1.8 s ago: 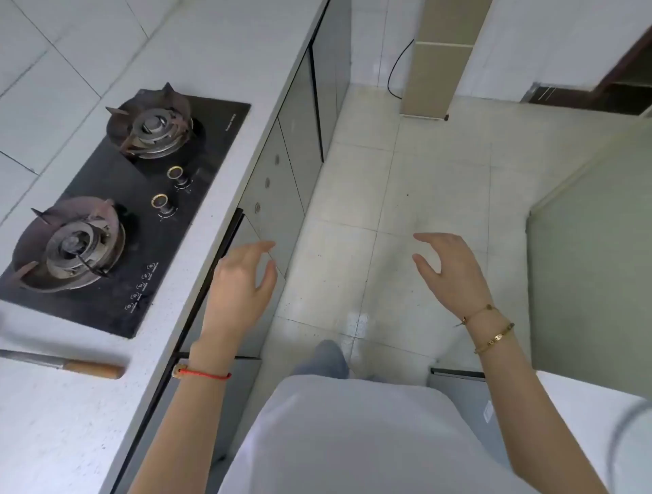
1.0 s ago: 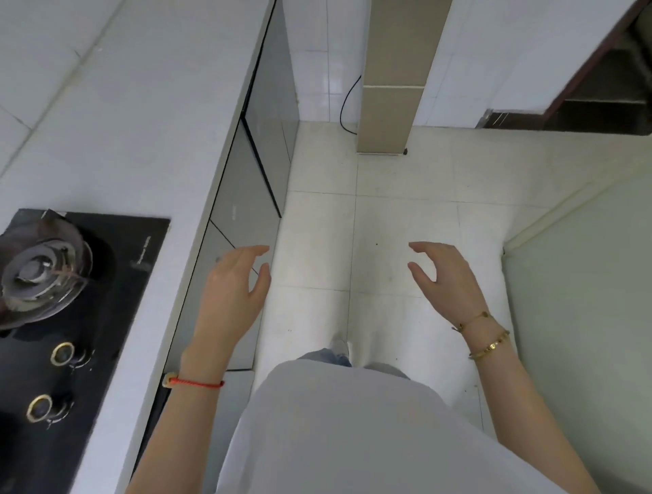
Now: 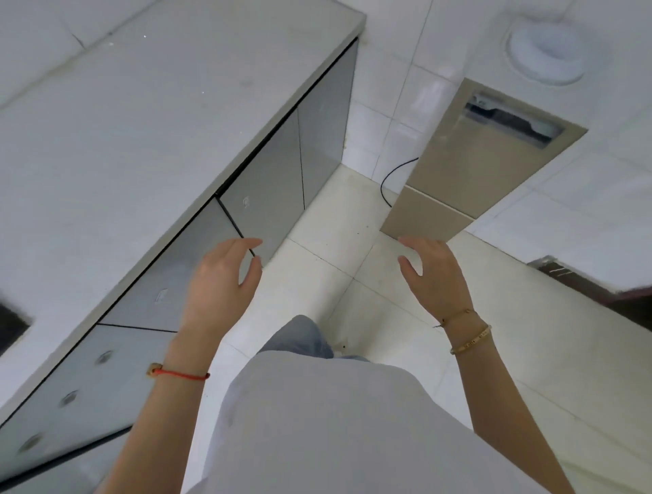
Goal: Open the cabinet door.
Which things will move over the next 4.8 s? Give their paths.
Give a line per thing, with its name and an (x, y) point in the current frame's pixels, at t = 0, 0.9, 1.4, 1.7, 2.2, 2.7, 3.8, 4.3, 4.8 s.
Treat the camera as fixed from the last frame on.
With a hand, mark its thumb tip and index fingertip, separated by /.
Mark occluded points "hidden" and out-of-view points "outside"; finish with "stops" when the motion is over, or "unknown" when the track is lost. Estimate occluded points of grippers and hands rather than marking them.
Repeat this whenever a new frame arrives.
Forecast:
grey cabinet door with black frame and square sticker: (171, 285) (171, 285) (171, 285) (171, 285) (171, 285) (171, 285) (216, 271) (213, 273) (227, 296)
left hand: (253, 261)/(256, 245) (206, 156)/(202, 149) (236, 177)/(225, 171) (245, 198)/(233, 194) (257, 246)/(248, 243) (250, 257)/(241, 253) (204, 213)/(205, 206) (227, 231)/(221, 227) (258, 255)/(243, 254)
right hand: (403, 258)/(402, 241) (299, 108)/(290, 102) (295, 105)/(284, 103) (291, 120)/(280, 118) (283, 190)/(274, 187) (272, 212)/(262, 208) (241, 209)/(230, 200) (253, 232)/(241, 219) (277, 267)/(262, 256)

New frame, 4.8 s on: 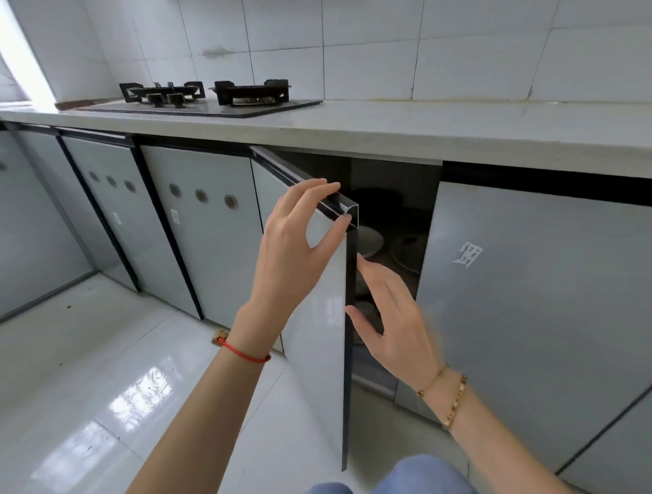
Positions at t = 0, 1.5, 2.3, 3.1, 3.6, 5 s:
grey cabinet door with black frame and square sticker: (311, 321) (213, 274) (238, 285) stops
grey cabinet door with black frame and torn sticker: (525, 316) (525, 316) (525, 316) (549, 283) (551, 314) outside
left hand: (344, 214)/(335, 186) (27, 223)/(16, 195) (299, 235)/(299, 213) (438, 220)/(437, 199) (436, 265)/(443, 248) outside
right hand: (346, 305)/(356, 263) (84, 309)/(67, 254) (375, 234)/(379, 200) (447, 198)/(461, 164) (454, 228)/(471, 189) unknown

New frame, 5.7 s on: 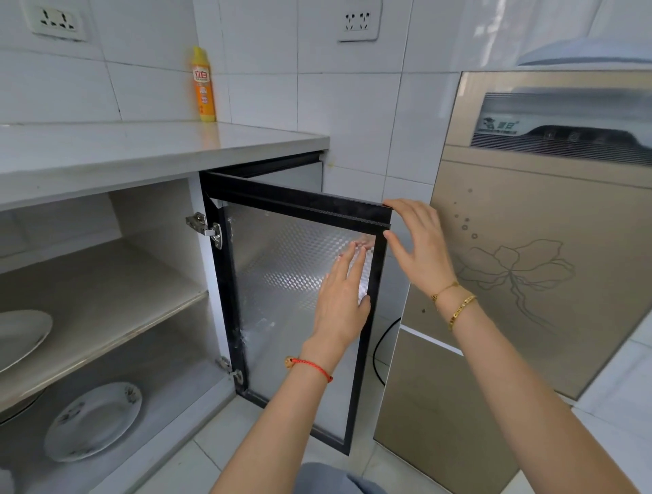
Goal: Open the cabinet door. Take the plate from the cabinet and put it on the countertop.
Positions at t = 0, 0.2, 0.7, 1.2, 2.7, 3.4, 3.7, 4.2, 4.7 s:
white plate with orange flowers: (10, 339) (10, 339) (10, 339) (10, 339) outside outside outside outside outside
left hand: (366, 294)/(362, 245) (362, 296)/(358, 247) (252, 305)/(250, 270) outside outside outside outside unknown
right hand: (389, 228)/(388, 202) (387, 232)/(385, 206) (336, 250)/(334, 219) (144, 319)/(137, 294) (38, 323)/(45, 326) (64, 358)/(69, 353) (47, 295)/(48, 285) outside outside

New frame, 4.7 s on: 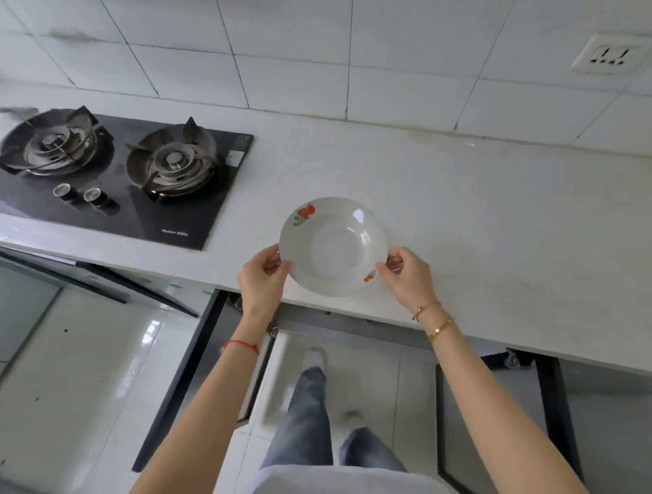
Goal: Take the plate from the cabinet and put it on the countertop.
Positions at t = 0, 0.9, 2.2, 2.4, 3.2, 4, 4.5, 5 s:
white plate with orange flowers: (334, 247) (309, 149) (309, 142) stops
left hand: (289, 262)/(285, 245) (277, 152)/(277, 142) (266, 278)/(270, 261) (267, 362)/(271, 341) (283, 393)/(286, 377) (286, 323)/(285, 314) (284, 288)/(280, 280) (286, 276)/(281, 275)
right hand: (378, 264)/(383, 261) (337, 156)/(341, 156) (393, 289)/(394, 270) (409, 368)/(410, 344) (382, 392)/(383, 373) (352, 316)/(353, 306) (336, 279)/(340, 272) (330, 271)/(335, 270)

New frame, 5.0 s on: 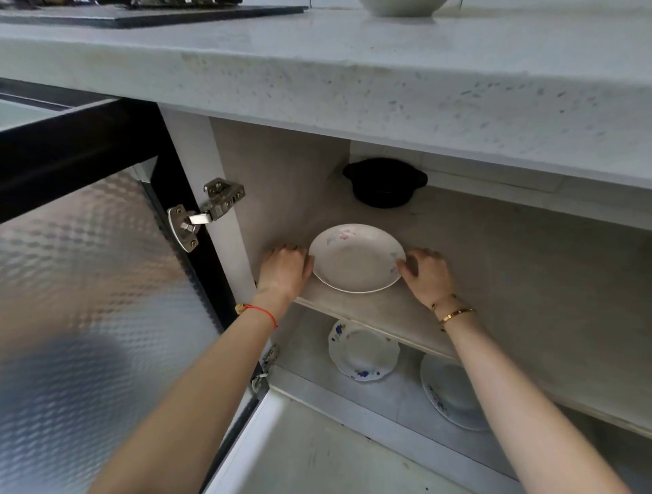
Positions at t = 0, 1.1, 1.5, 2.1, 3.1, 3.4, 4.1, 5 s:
white plate with pale pink flowers: (357, 258) (388, 362) (391, 379) (382, 367) hidden hidden outside outside
left hand: (310, 253)/(301, 257) (323, 365)/(326, 357) (324, 383)/(328, 366) (311, 376)/(314, 357) unknown
right hand: (398, 263)/(406, 266) (442, 377)/(444, 367) (447, 395)/(452, 384) (443, 395)/(453, 380) unknown

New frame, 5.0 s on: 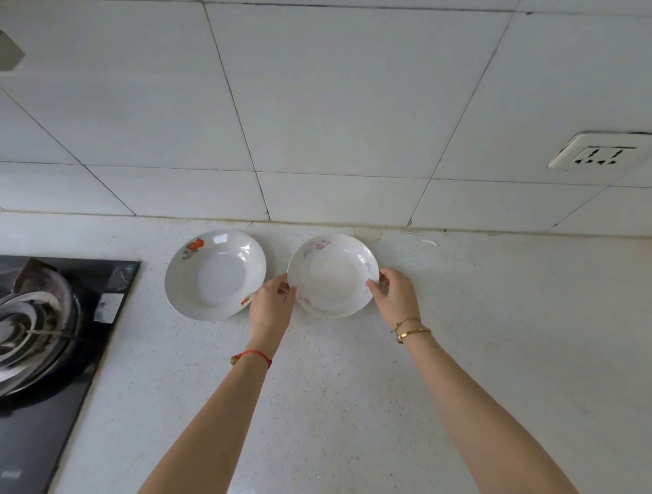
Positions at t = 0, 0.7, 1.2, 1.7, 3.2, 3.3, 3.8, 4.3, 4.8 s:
left hand: (293, 287)/(290, 276) (253, 448)/(250, 412) outside outside outside outside (317, 465)/(315, 453) (324, 417)/(319, 409) (326, 411)/(319, 409)
right hand: (368, 281)/(376, 276) (426, 392)/(422, 358) outside outside outside outside (380, 451)/(382, 439) (370, 415)/(375, 408) (369, 409)/(373, 406)

